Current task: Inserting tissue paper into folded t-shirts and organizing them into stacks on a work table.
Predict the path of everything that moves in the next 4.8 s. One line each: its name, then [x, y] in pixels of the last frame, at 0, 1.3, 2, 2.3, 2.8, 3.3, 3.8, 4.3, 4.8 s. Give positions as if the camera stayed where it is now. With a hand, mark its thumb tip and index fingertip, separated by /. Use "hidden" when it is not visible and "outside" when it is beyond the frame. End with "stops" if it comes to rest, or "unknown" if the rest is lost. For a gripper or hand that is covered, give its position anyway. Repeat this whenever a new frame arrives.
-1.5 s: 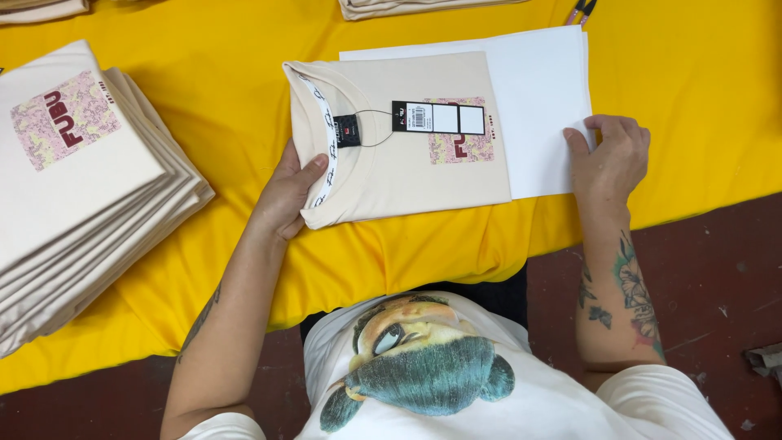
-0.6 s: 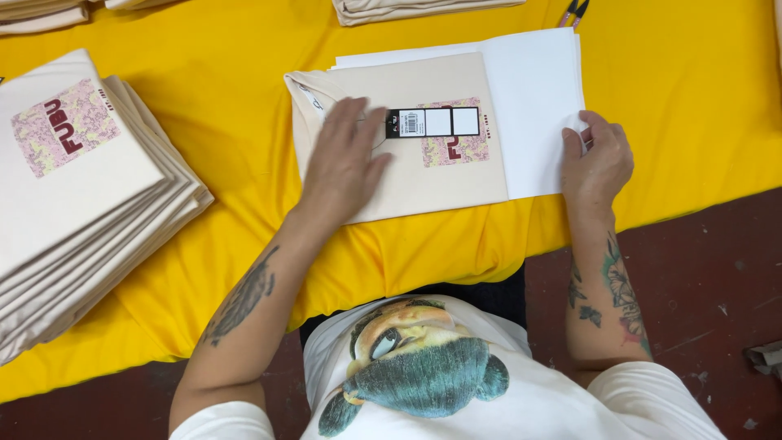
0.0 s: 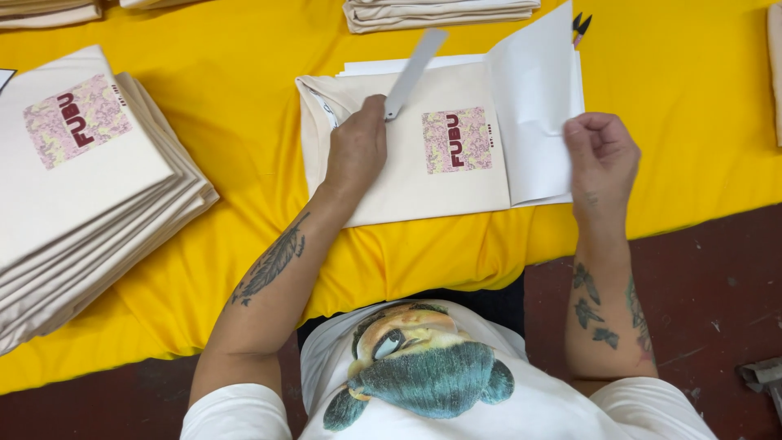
folded cream FUBU t-shirt: [406, 143] [390, 149] stops
white tissue paper sheet: [533, 112] [455, 132] [461, 136] [461, 135] [457, 130] [458, 129] [457, 130] [473, 133] [459, 136]
left hand: [379, 114]/[382, 104] [418, 164]/[424, 146] [415, 164]/[421, 142] [422, 164]/[429, 144] [436, 176]/[438, 153] [440, 187]/[439, 164] [442, 192]/[442, 170] [441, 198]/[444, 167] [418, 194]/[424, 178]
right hand: [575, 125]/[575, 123] [441, 214]/[451, 145] [436, 220]/[451, 157] [446, 214]/[455, 157] [454, 191]/[459, 151] [454, 194]/[459, 152] [452, 196]/[458, 151] [564, 167]/[563, 159] [475, 175]/[484, 147]

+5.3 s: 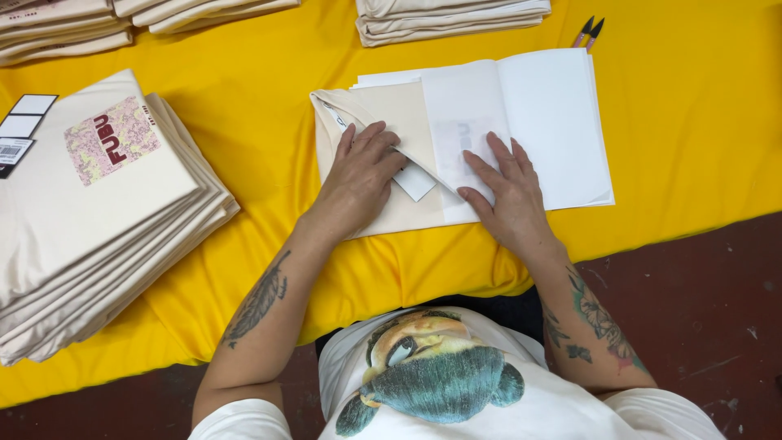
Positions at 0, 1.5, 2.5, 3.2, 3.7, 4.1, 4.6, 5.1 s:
folded cream FUBU t-shirt: [409, 155] [423, 151] [419, 154] [411, 157] [409, 157] [410, 157] [414, 155] [420, 21]
white tissue paper sheet: [467, 141] [485, 126] [474, 141] [466, 145] [462, 146] [464, 148] [467, 142] [486, 6]
left hand: [383, 178]/[403, 168] [334, 169]/[322, 147] [332, 172]/[322, 148] [323, 175]/[312, 152] [322, 175]/[311, 153] [321, 173]/[311, 152] [324, 171]/[314, 151] [305, 40]/[297, 16]
right hand: [464, 188]/[467, 155] [532, 129]/[505, 133] [517, 128]/[516, 129] [511, 135]/[518, 118] [516, 129]/[517, 113] [502, 131]/[503, 120] [484, 159]/[496, 122] [507, 11]/outside

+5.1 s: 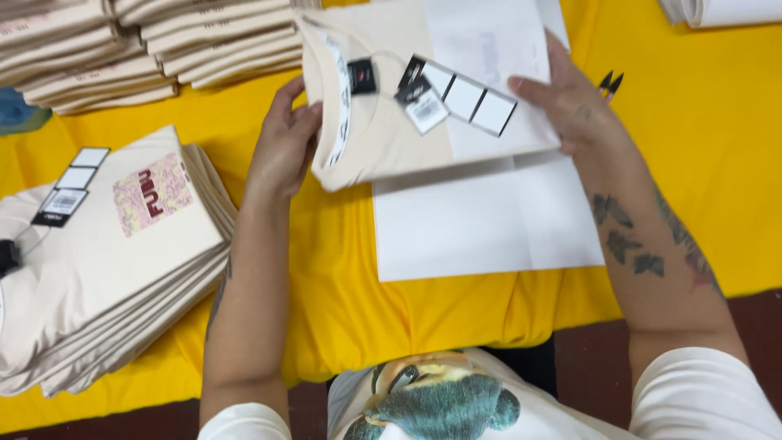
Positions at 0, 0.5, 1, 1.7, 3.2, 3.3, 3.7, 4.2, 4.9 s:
folded cream FUBU t-shirt: [428, 86] [456, 7] stops
folded cream FUBU t-shirt: [92, 244] [92, 244] [92, 244] [92, 244] [92, 244] [92, 244] [108, 225] [97, 238] [375, 178]
white tissue paper sheet: [491, 73] [510, 2] outside stops
left hand: [319, 105]/[314, 81] [364, 17]/outside [343, 110]/[338, 90] [352, 107]/[348, 94] unknown
right hand: [511, 80]/[526, 29] outside [419, 71]/[413, 7] outside [415, 176]/[420, 156] [365, 198]/[363, 177] [267, 197]/[257, 185] [184, 204]/[193, 187] [490, 179]/[481, 155]

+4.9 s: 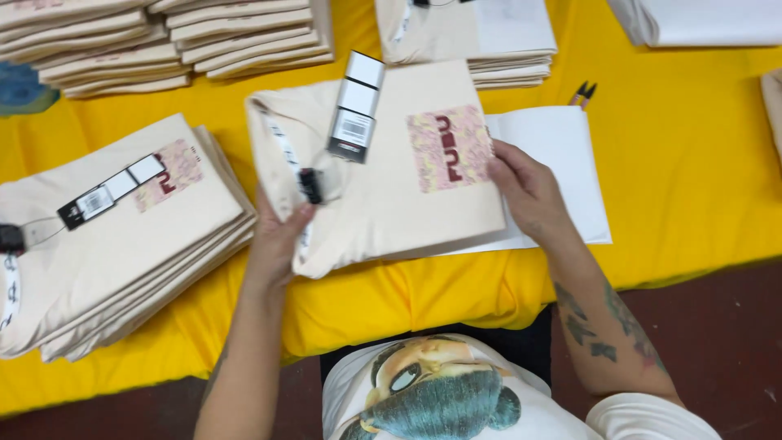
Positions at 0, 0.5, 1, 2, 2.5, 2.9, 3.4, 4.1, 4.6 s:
folded cream FUBU t-shirt: [381, 165] [420, 186] [424, 189] [428, 194] [425, 198] [428, 196] [431, 191] [437, 181] [433, 4]
white tissue paper sheet: [550, 171] [550, 171] [551, 167] [532, 145] [482, 182] [476, 186] [479, 185] [485, 169] outside
left hand: [310, 205]/[277, 172] [366, 200]/[343, 168] [373, 200]/[348, 171] [406, 175]/[402, 155] [415, 151]/[417, 132] [412, 158]/[408, 141] [354, 195]/[337, 177] [381, 195]/[342, 166] [370, 11]/outside
right hand: [490, 160]/[481, 141] [570, 204]/[589, 192] [575, 199]/[577, 200] [605, 174]/[597, 138] [443, 220]/[444, 189] [503, 163]/[514, 143] [517, 175]/[500, 167] [490, 194]/[487, 159] outside

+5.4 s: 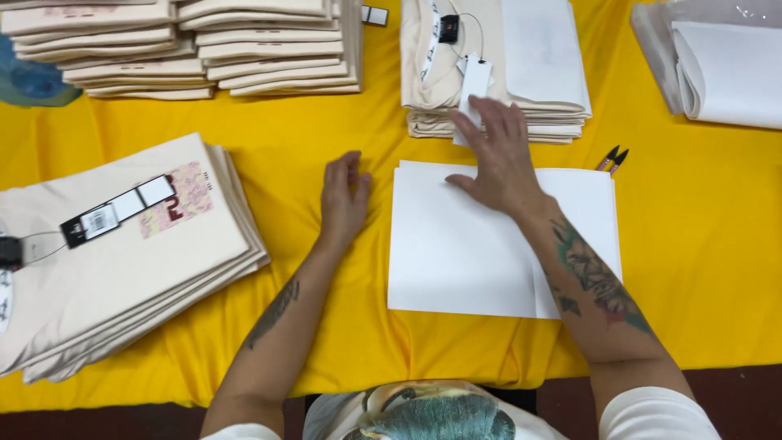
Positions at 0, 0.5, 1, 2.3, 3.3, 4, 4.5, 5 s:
folded cream FUBU t-shirt: [116, 244] [116, 244] [110, 243] [446, 232] [451, 231] [446, 237] [435, 235] [442, 234]
white tissue paper sheet: [501, 241] [501, 241] [501, 241] [501, 241] [569, 230] [565, 238] [488, 242] [496, 236]
left hand: [363, 174]/[355, 154] [211, 293]/[193, 275] [74, 297]/outside [387, 237]/[369, 209] [430, 268]/[442, 245] [408, 219]/[410, 195] [439, 216]/[445, 187] [363, 241]/[333, 212]
right hand: [454, 172]/[449, 114] [521, 241]/[541, 218] [246, 217]/[249, 203] [572, 277]/[606, 263] [590, 268]/[591, 270] [604, 272]/[653, 226] [517, 242]/[509, 216] [548, 257]/[534, 237]

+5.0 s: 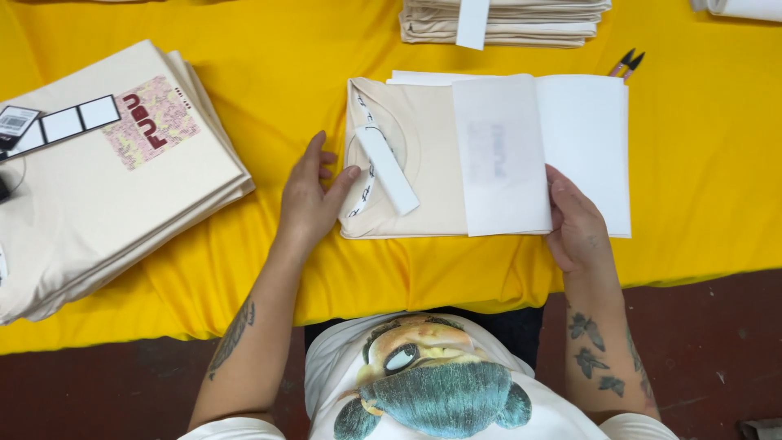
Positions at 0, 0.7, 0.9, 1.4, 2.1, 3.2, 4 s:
folded cream FUBU t-shirt: [442, 156] [446, 153] [445, 155] [432, 79] outside outside outside
folded cream FUBU t-shirt: [98, 171] [98, 171] [98, 171] [98, 171] [98, 171] [98, 171] [72, 147]
white tissue paper sheet: [501, 155] [503, 146] [502, 152] [504, 68] outside outside hidden
left hand: [356, 168]/[321, 137] [366, 165]/[347, 142] [366, 165]/[348, 143] [322, 112]/[299, 74] outside [170, 150]/[142, 113] [1, 209]/outside
right hand: [555, 176]/[538, 159] [535, 165]/[530, 152] [518, 185]/[534, 154] [530, 102]/[559, 50] outside [376, 131]/[367, 109] [171, 137]/[202, 83]

